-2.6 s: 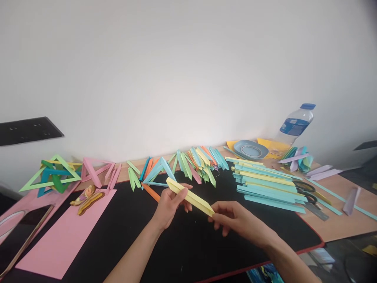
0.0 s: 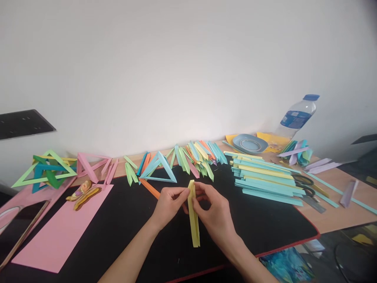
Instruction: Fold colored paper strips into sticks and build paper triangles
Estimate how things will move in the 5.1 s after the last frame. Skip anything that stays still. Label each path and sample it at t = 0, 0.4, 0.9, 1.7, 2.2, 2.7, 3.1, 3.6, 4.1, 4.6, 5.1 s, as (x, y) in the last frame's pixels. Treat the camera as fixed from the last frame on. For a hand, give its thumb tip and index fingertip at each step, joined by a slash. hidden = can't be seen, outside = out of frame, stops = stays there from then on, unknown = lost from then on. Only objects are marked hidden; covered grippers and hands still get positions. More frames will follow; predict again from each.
yellow folded paper strip: (193, 214) (190, 219) (186, 225) (179, 218) (182, 220) (184, 223) (191, 225) (187, 223) (183, 226) (182, 225) (181, 222)
left hand: (192, 191)/(197, 200) (192, 192)/(194, 204) (191, 193)/(185, 210) (190, 190)/(193, 199) (193, 193)/(193, 206) (192, 194)/(198, 204) (195, 200)/(203, 210) (190, 191)/(199, 203) (194, 193)/(198, 201) (195, 196)/(196, 208) (192, 193)/(196, 203)
right hand: (194, 197)/(192, 185) (196, 188)/(192, 184) (192, 191)/(193, 194) (187, 186)/(188, 190) (192, 192)/(190, 191) (193, 193)/(190, 192) (194, 196)/(194, 197) (196, 189)/(195, 193) (193, 191)/(193, 196) (194, 190)/(195, 198) (196, 190)/(192, 198)

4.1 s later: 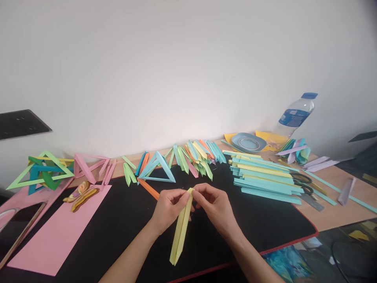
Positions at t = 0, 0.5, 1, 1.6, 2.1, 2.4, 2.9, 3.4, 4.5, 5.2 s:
yellow folded paper strip: (181, 226) (181, 225) (180, 223) (183, 231) (192, 229) (188, 229) (178, 228) (175, 230) (177, 233) (182, 225)
left hand: (192, 193)/(197, 201) (194, 196)/(195, 209) (190, 193)/(195, 203) (196, 201)/(197, 215) (198, 203)/(192, 221) (198, 200)/(198, 216) (195, 195)/(193, 211) (195, 198)/(193, 218) (197, 199)/(192, 219) (197, 196)/(196, 211)
right hand: (192, 191)/(192, 196) (193, 190)/(194, 198) (194, 190)/(191, 198) (196, 195)/(197, 202) (194, 188)/(198, 198) (195, 188)/(195, 195) (194, 190)/(191, 193) (196, 191)/(196, 205) (192, 191)/(195, 203) (192, 191)/(191, 196)

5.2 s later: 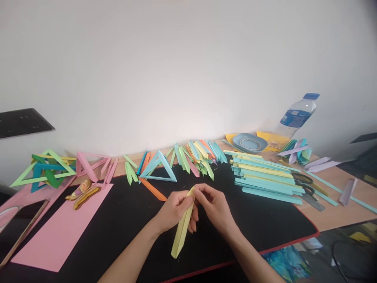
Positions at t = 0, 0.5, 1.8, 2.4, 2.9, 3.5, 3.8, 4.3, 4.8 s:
yellow folded paper strip: (183, 223) (185, 224) (191, 206) (174, 176) (165, 171) (156, 175) (161, 178) (163, 189) (175, 207)
left hand: (198, 195)/(198, 210) (192, 187)/(206, 207) (198, 198)/(203, 211) (182, 182)/(189, 188) (175, 178)/(180, 180) (175, 178)/(174, 176) (177, 180)/(176, 178) (181, 186)/(182, 182) (179, 180)/(188, 191)
right hand: (194, 190)/(193, 195) (194, 189)/(194, 195) (198, 170)/(199, 182) (193, 169)/(193, 174) (179, 191)/(184, 188) (179, 186)/(179, 187) (179, 183)/(181, 187) (187, 180)/(187, 174) (191, 183)/(190, 178)

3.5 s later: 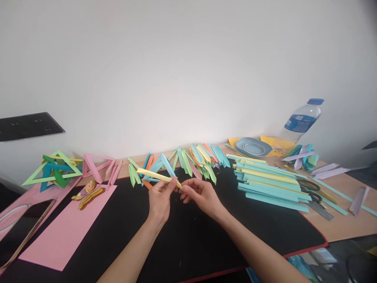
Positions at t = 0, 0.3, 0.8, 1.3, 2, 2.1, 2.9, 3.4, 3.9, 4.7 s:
yellow folded paper strip: (159, 177) (164, 180) (166, 191) (177, 210) (176, 215) (176, 215) (174, 217) (179, 214) (179, 212) (181, 210)
left hand: (178, 181)/(177, 179) (180, 183)/(179, 181) (184, 188)/(184, 185) (181, 183)/(191, 194) (190, 189)/(192, 198) (191, 189)/(192, 199) (191, 189)/(192, 199) (189, 186)/(190, 196) (188, 185)/(191, 196) (189, 186)/(190, 192)
right hand: (181, 189)/(181, 190) (182, 186)/(184, 190) (190, 183)/(190, 177) (193, 187)/(192, 181) (191, 184)/(188, 191) (191, 185)/(188, 191) (188, 184)/(188, 192) (188, 183)/(185, 188) (188, 183)/(186, 188) (189, 183)/(188, 186)

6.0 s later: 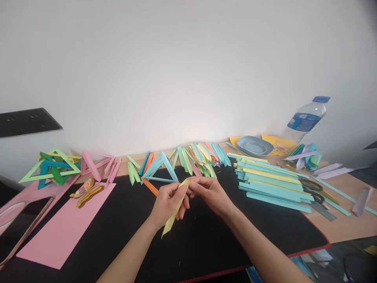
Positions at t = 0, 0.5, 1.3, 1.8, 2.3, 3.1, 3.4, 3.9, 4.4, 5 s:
yellow folded paper strip: (176, 209) (177, 213) (176, 210) (178, 212) (179, 205) (179, 214) (180, 214) (183, 210) (220, 159) hidden
left hand: (188, 185)/(190, 196) (193, 191)/(192, 207) (192, 188)/(189, 203) (189, 187)/(194, 197) (189, 185)/(192, 195) (191, 187)/(194, 197) (192, 187)/(195, 195) (197, 192)/(199, 200) (204, 210)/(207, 207) (197, 195)/(199, 203)
right hand: (190, 184)/(186, 188) (190, 187)/(189, 191) (189, 184)/(188, 189) (191, 184)/(192, 190) (190, 182)/(187, 187) (190, 184)/(187, 188) (191, 178)/(188, 191) (191, 177)/(193, 188) (216, 138)/(218, 138) (219, 146)/(216, 144)

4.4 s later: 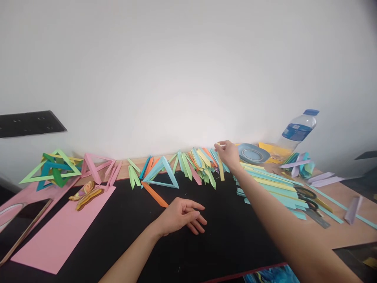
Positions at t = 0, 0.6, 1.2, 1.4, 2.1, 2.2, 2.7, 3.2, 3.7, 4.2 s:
light blue paper triangle frame: (161, 173) (161, 173) (161, 173) (162, 171) (142, 160) (134, 157) (105, 158) (60, 175) (85, 166) (114, 167)
orange paper stick: (155, 195) (155, 195) (155, 195) (155, 195) (155, 195) (162, 197) (170, 178) (175, 168) (175, 168) (184, 173)
bunch of light green paper sticks: (134, 175) (134, 175) (134, 175) (134, 175) (134, 175) (134, 175) (134, 175) (131, 176) (151, 159) (162, 184)
dark blue paper stick: (144, 168) (144, 168) (144, 168) (144, 168) (144, 168) (144, 168) (144, 168) (144, 168) (165, 161) hidden
left hand: (205, 214)/(207, 212) (198, 200)/(200, 207) (185, 194)/(186, 194) (177, 187)/(175, 189) (158, 174)/(158, 170) (150, 172)/(150, 167) (127, 172)/(127, 166) (105, 177)/(101, 169) (117, 174)/(117, 167) (133, 175)/(137, 168)
right hand: (216, 145)/(218, 145) (219, 152)/(217, 150) (202, 169)/(211, 172) (198, 188)/(209, 194) (174, 190)/(174, 189) (163, 198)/(165, 192) (171, 179)/(170, 172) (132, 171)/(131, 167) (147, 175)/(150, 170) (162, 169)/(161, 167)

